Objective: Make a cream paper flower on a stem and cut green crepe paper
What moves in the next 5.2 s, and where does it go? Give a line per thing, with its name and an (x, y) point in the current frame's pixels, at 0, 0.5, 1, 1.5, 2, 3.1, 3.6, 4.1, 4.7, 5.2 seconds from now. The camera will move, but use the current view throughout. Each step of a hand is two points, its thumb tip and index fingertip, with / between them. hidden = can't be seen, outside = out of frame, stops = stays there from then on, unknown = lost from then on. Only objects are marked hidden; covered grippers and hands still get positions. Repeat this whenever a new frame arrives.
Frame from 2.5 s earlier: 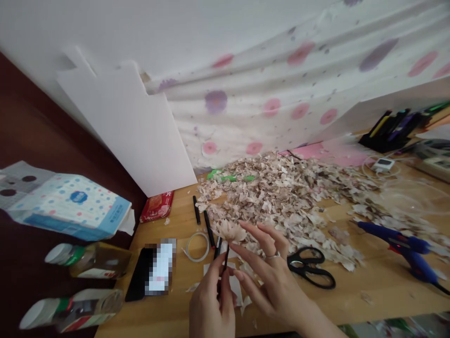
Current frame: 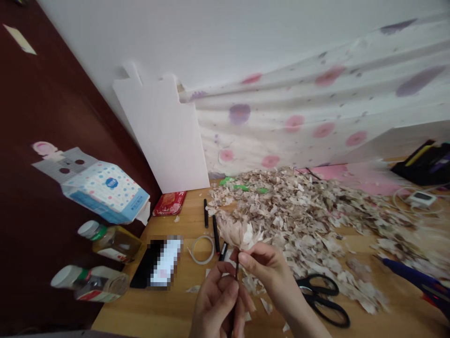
cream paper flower on a brown stem: (240, 238) (238, 237) (235, 239) (232, 242) (222, 244) (196, 256) (184, 261) (171, 266) (160, 254) (178, 239)
right hand: (237, 256)/(237, 265) (242, 254)/(241, 264) (270, 238)/(268, 241) (250, 249)/(248, 266) (243, 267)/(237, 256) (270, 225)/(266, 212) (306, 235)/(298, 249) (281, 235)/(276, 249) (252, 251)/(262, 272) (270, 265)/(261, 260)

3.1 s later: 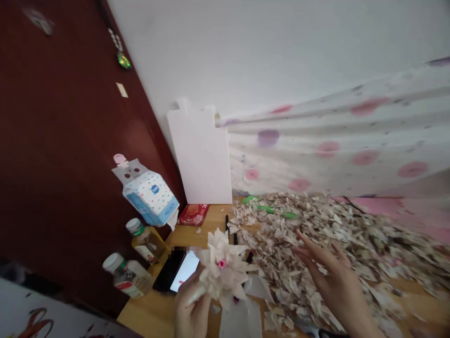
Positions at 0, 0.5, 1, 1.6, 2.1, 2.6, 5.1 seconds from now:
cream paper flower on a brown stem: (223, 268) (212, 269) (201, 271) (196, 256) (207, 247) (216, 248) (204, 254)
right hand: (299, 253)/(294, 238) (342, 271)/(333, 288) (313, 265)/(306, 281) (279, 275)/(290, 302) (300, 295)/(289, 288) outside/(291, 333) unknown

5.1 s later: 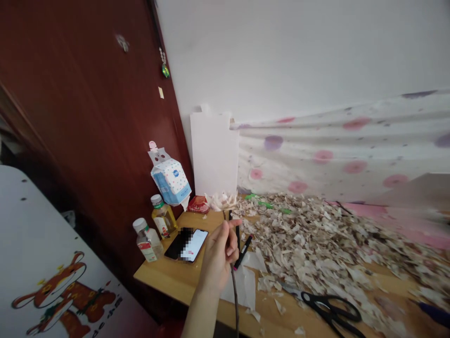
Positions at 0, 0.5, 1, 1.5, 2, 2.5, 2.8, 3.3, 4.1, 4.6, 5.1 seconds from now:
cream paper flower on a brown stem: (225, 205) (230, 187) (278, 211) (290, 225) (293, 226) (293, 227) (293, 227) (292, 227) (251, 216) (210, 222) (181, 237)
blue hot glue gun: (436, 314) (449, 333) outside (340, 292) (341, 289) (340, 288) (337, 288) (346, 286) outside outside (449, 327)
left hand: (230, 221)/(241, 223) (235, 202)/(243, 203) (271, 241)/(272, 242) (286, 255)/(286, 265) (289, 257)/(289, 265) (288, 258)/(287, 264) (288, 257)/(287, 265) (281, 257)/(284, 262) (245, 241)/(247, 236) (210, 251)/(209, 244) (182, 261)/(181, 256)

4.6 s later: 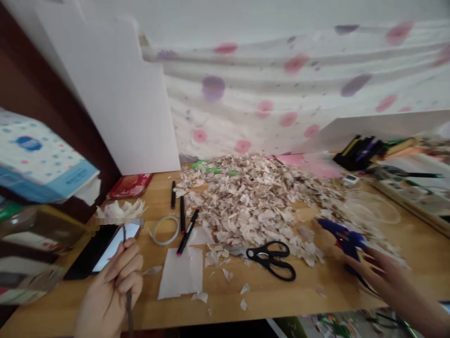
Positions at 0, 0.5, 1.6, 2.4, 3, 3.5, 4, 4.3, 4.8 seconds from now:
cream paper flower on a brown stem: (122, 214) (66, 254) (74, 243) (136, 217) (151, 210) (160, 215) (161, 220) (163, 219) (170, 216)
blue hot glue gun: (345, 238) (339, 232) stops
single cream paper petal: (153, 270) (153, 270) (149, 269) (172, 248) (181, 244) (182, 227) (187, 219) stops
left hand: (129, 253)/(119, 249) (80, 287)/(65, 288) (72, 279)/(57, 285) (137, 252)/(136, 260) (148, 248)/(146, 258) (163, 251)/(158, 261) (165, 264)/(163, 267) (168, 261)/(164, 268) (167, 252)/(165, 268)

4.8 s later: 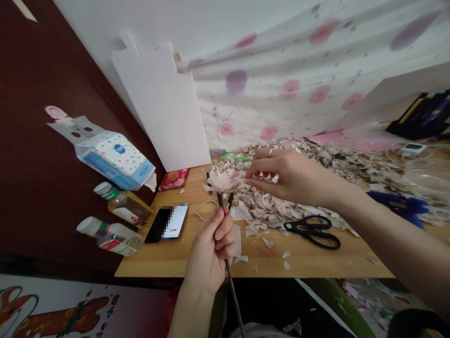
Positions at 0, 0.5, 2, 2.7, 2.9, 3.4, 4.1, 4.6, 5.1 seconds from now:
cream paper flower on a brown stem: (223, 182) (224, 181) (225, 183) (223, 185) (226, 186) (233, 185) (234, 183) (234, 187) (234, 187)
left hand: (223, 209)/(226, 214) (221, 212)/(227, 212) (223, 215)/(227, 213) (221, 217)/(222, 215) (223, 216)/(226, 214) (228, 217)/(231, 215) (231, 216)/(235, 214) (234, 215)/(239, 214) (234, 215)/(239, 214)
right hand: (247, 180)/(247, 182) (246, 179)/(246, 182) (246, 181)/(244, 181) (264, 194)/(269, 194) (245, 211)/(250, 193) (247, 198)/(251, 191) (245, 191)/(256, 191) (244, 194)/(249, 192) (245, 194)/(247, 195)

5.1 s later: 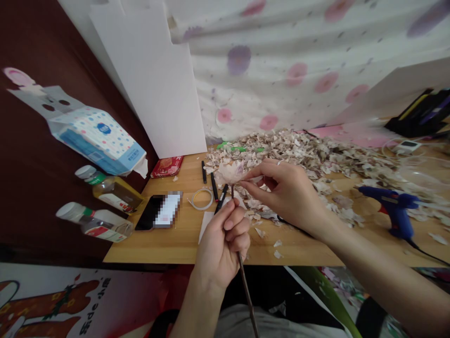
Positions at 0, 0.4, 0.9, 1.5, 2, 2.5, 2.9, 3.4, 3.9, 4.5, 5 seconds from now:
right hand: (243, 184)/(244, 184) (244, 181)/(244, 181) (243, 182)/(246, 175) (245, 180)/(248, 167) (249, 179)/(252, 161) (247, 181)/(251, 162) (248, 181)/(252, 163) (248, 181)/(250, 165) (249, 182)/(251, 164) (247, 182)/(250, 166) (252, 181)/(254, 164)

